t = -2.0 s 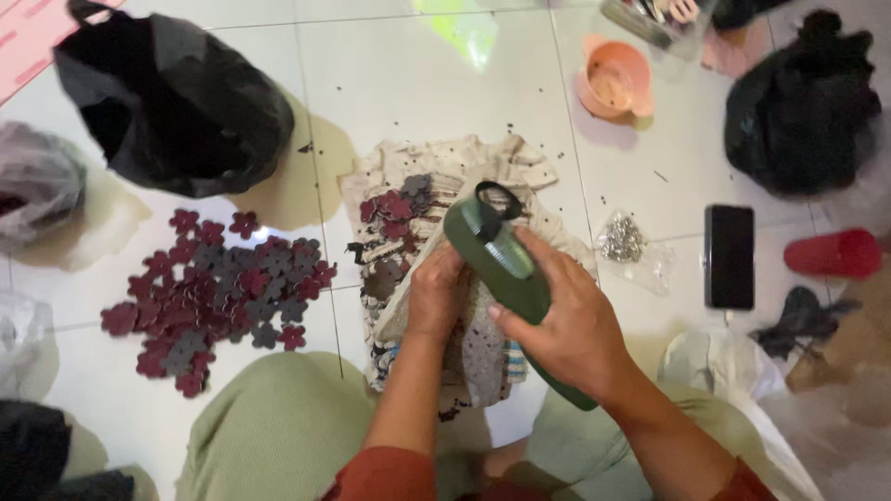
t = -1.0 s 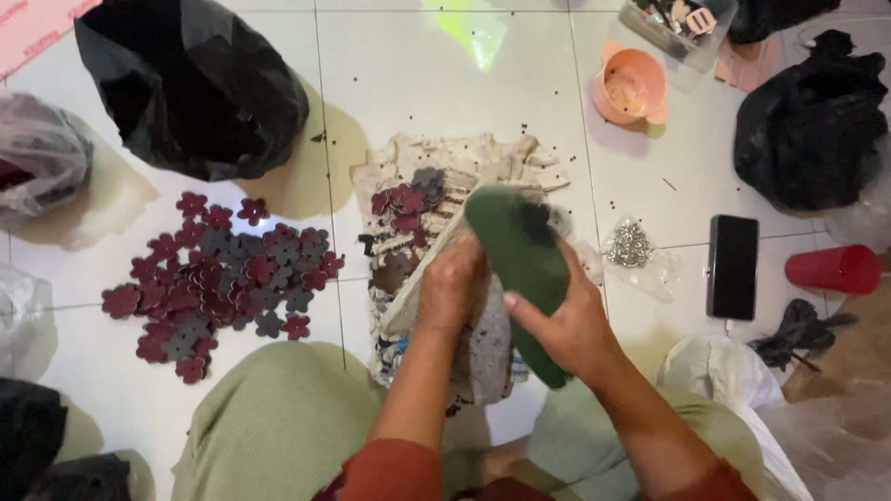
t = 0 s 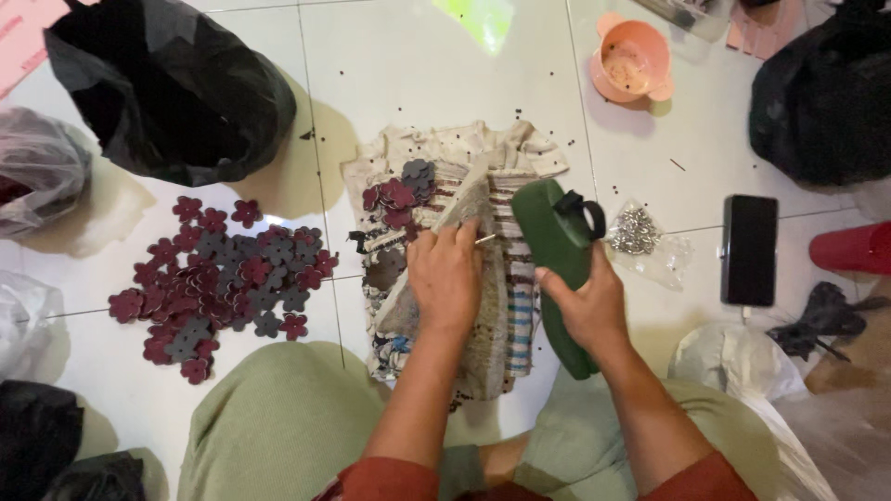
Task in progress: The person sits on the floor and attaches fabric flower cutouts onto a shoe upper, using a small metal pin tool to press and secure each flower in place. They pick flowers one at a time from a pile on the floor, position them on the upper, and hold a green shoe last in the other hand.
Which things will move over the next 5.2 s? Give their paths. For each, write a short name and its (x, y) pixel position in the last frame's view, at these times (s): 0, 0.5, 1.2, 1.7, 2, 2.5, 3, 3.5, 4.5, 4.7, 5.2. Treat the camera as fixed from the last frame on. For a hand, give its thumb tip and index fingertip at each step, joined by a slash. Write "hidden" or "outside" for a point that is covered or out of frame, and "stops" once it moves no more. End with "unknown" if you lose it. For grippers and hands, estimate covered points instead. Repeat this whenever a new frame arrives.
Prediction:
green shoe last: (560, 267) (552, 265) (547, 264) (546, 262) (545, 262) (542, 265) (541, 265) (540, 264) (499, 265) (515, 273) (521, 265)
small metal pin tool: (484, 239) (465, 241) (475, 257) (368, 208) (392, 199) (432, 229) (424, 226) (430, 229) hidden hidden hidden
maroon and gray flower cutout: hidden (466, 236) (466, 235) (415, 239) (384, 241) (330, 245) stops
left hand: (473, 245)/(474, 220) (467, 247)/(452, 232) (465, 259)/(464, 251) (372, 211)/(356, 200) (397, 201)/(386, 192) (441, 234)/(426, 232) (426, 228)/(429, 219) (431, 229)/(433, 220) (463, 253)/(473, 229) (469, 256)/(480, 234) (480, 254)/(487, 228)
right hand: (542, 272)/(570, 238) (534, 267)/(564, 236) (527, 264)/(563, 231) (527, 265)/(557, 233) (524, 266)/(556, 231) (522, 268)/(550, 236) (520, 271)/(550, 232) (520, 272)/(551, 238) (493, 313)/(525, 226) (506, 304)/(532, 218) (527, 294)/(554, 221)

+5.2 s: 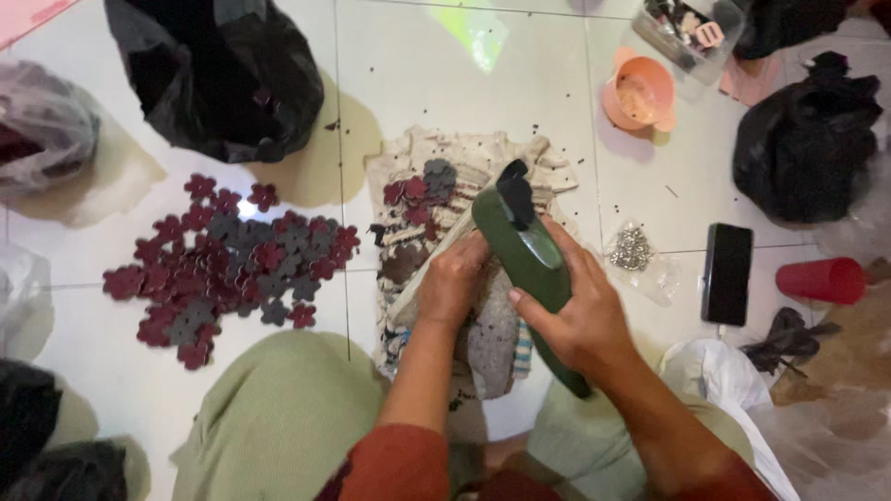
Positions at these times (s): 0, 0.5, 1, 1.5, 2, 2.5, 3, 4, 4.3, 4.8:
green shoe last: (529, 274) (533, 266) (521, 293) (559, 276) (553, 274) (555, 273) (546, 273) (543, 277) (548, 275) (572, 256)
small metal pin tool: hidden hidden (458, 220) (469, 246) (347, 204) (394, 209) (430, 220) (440, 227) (467, 230) (467, 227)
maroon and gray flower cutout: hidden hidden hidden (482, 245) (408, 231) (330, 216) stops
maroon and gray flower cutout: hidden hidden hidden hidden hidden (410, 198) (475, 238) stops
left hand: (482, 261)/(491, 236) (479, 255)/(487, 233) (459, 229)/(460, 213) (470, 247)/(464, 230) (369, 216)/(345, 203) (405, 211)/(397, 201) (442, 235)/(441, 223) (452, 233)/(455, 217) (465, 239)/(471, 215) (467, 236)/(475, 211)
right hand: (533, 302)/(564, 236) (524, 293)/(549, 232) (509, 319)/(541, 257) (543, 281)/(576, 243) (537, 279)/(567, 242) (538, 275)/(569, 238) (533, 276)/(563, 240) (530, 278)/(564, 244) (532, 279)/(572, 230) (550, 285)/(610, 223)

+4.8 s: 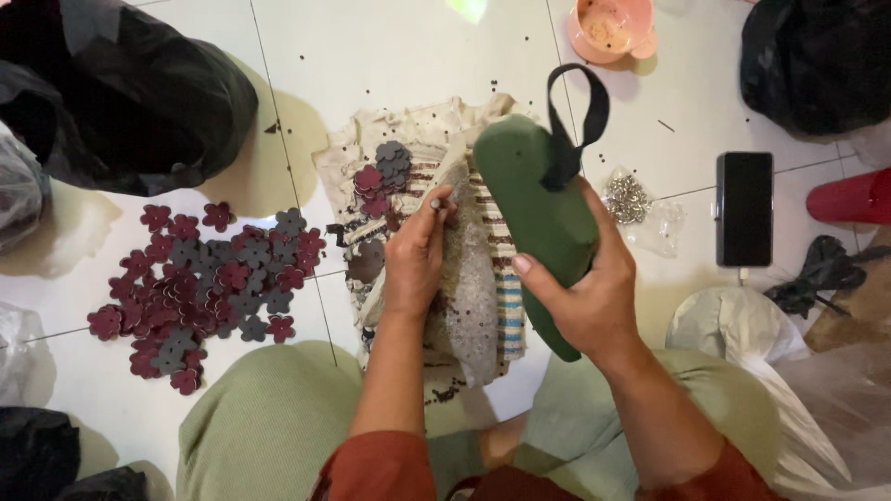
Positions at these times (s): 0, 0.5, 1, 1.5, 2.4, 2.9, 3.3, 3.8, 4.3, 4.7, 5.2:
green shoe last: (543, 223) (609, 225) (522, 223) (543, 216) (510, 260) (566, 233) (554, 230) (548, 233) (544, 233) (536, 235) (535, 235)
small metal pin tool: (439, 205) (453, 206) hidden hidden (390, 192) (426, 211) (346, 188) (339, 193) (391, 198) (404, 214) (410, 217)
maroon and gray flower cutout: hidden hidden hidden hidden (367, 176) (367, 176) (367, 176) (369, 186) (444, 226) stops
left hand: (442, 215)/(443, 186) (453, 222)/(454, 181) (451, 229)/(461, 188) (454, 228)/(463, 188) (402, 200)/(402, 180) (425, 214)/(420, 204) (355, 188)/(341, 182) (370, 188)/(361, 190) (407, 201)/(410, 192) (418, 219)/(415, 206) (427, 220)/(429, 210)
right hand: (523, 258)/(580, 178) (569, 324)/(629, 229) (530, 280)/(568, 194) (548, 280)/(573, 211) (499, 286)/(525, 237) (549, 236)/(569, 203) (540, 236)/(562, 201) (530, 238)/(557, 199) (526, 238)/(553, 197) (521, 240)/(549, 198) (519, 243)/(552, 196)

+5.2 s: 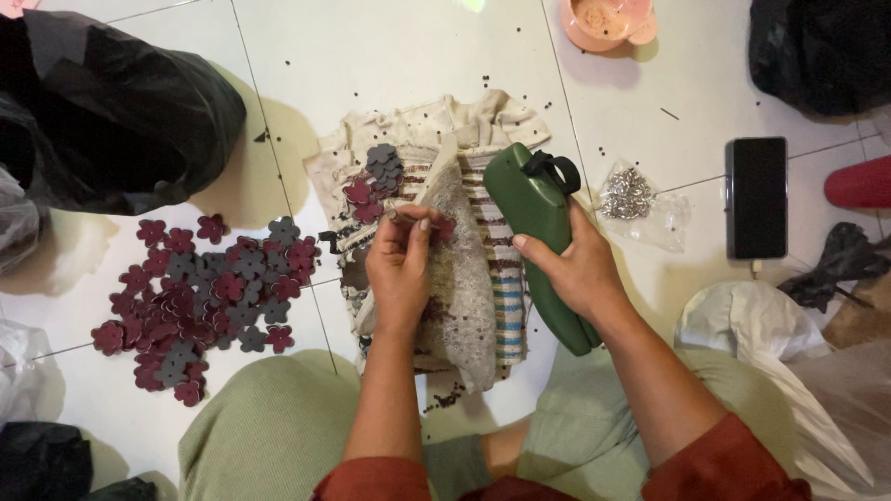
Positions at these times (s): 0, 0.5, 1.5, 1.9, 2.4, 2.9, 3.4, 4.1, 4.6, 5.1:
green shoe last: (536, 234) (535, 238) (572, 226) (499, 253) (508, 248) (502, 269) (564, 234) (550, 237) (544, 235) (541, 237)
small metal pin tool: (408, 220) (438, 217) (467, 213) (458, 212) (446, 210) (434, 208) (444, 231) (342, 201) (399, 203) (387, 197)
maroon and gray flower cutout: hidden hidden hidden hidden hidden (361, 187) (361, 187) (364, 187) (423, 203) (447, 223)
left hand: (425, 222)/(427, 212) (442, 226)/(442, 207) (462, 228)/(459, 205) (467, 236)/(465, 223) (464, 232)/(463, 207) (433, 214)/(433, 194) (444, 234)/(437, 208) (356, 196)/(337, 195) (410, 197)/(402, 199) (398, 198)/(402, 182)
right hand: (519, 243)/(553, 192) (518, 246)/(550, 197) (549, 288)/(583, 209) (503, 287)/(529, 207) (498, 277)/(527, 206) (501, 303)/(518, 224) (548, 246)/(576, 196) (533, 246)/(564, 188) (527, 244)/(555, 185) (524, 247)/(554, 183)

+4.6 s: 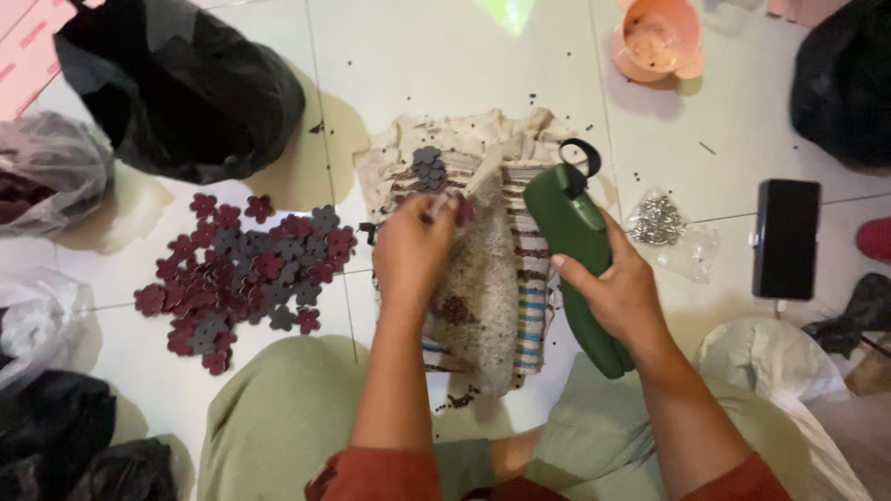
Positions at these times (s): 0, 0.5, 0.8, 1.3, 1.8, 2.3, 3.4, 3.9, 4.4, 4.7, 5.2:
green shoe last: (575, 255) (572, 256) (571, 257) (569, 258) (568, 260) (590, 254) (544, 256) (547, 244) (676, 248) (561, 269) (556, 286)
small metal pin tool: (437, 207) (427, 200) (440, 216) (443, 217) (461, 224) (488, 227) hidden hidden (514, 216) (491, 213) (454, 224)
maroon and gray flower cutout: (461, 210) (297, 161) stops
left hand: (449, 203)/(440, 204) (437, 202)/(443, 187) (445, 219)/(448, 206) (457, 221)/(460, 207) (473, 229)/(476, 218) (490, 236)/(492, 214) (508, 238)/(517, 216) (510, 234)/(513, 208) (505, 236)/(511, 211) (496, 223)/(496, 202) (460, 223)/(462, 208)
right hand: (558, 260)/(591, 207) (555, 263)/(590, 205) (554, 266)/(593, 207) (553, 267)/(594, 209) (552, 268)/(591, 209) (582, 294)/(622, 225) (537, 285)/(572, 212) (541, 289)/(570, 221) (578, 303)/(638, 220) (547, 293)/(584, 241) (543, 296)/(573, 259)

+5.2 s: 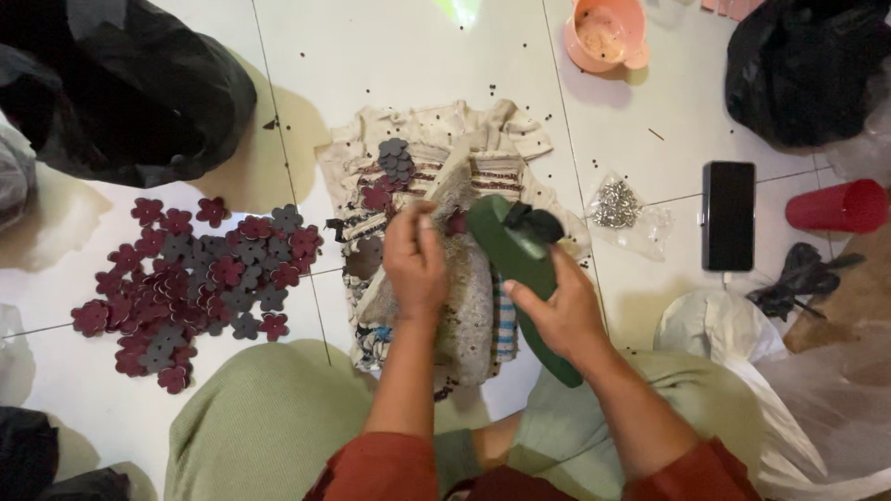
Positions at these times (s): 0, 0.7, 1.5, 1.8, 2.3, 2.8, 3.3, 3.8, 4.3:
green shoe last: (522, 274) (548, 243) (540, 246) (535, 244) (535, 247) (532, 246) (531, 245) (527, 236) (498, 241)
small metal pin tool: (419, 218) (308, 201) (402, 207) (389, 200) (397, 205) (406, 207) (435, 215) (455, 209) hidden
maroon and gray flower cutout: (376, 196) (376, 196) (438, 224) (435, 224) (435, 224) (435, 224) hidden hidden hidden
left hand: (425, 217)/(426, 202) (332, 207)/(310, 197) (428, 213)/(415, 213) (395, 204)/(393, 187) (414, 214)/(413, 197) (423, 214)/(426, 200) (441, 223)/(439, 204) (451, 222)/(451, 199) (465, 227)/(466, 197)
right hand: (511, 284)/(537, 247) (534, 248)/(558, 211) (524, 249)/(550, 210) (521, 248)/(548, 209) (521, 251)/(547, 213) (520, 253)/(548, 215) (518, 258)/(547, 212) (493, 290)/(531, 208) (490, 270)/(507, 216)

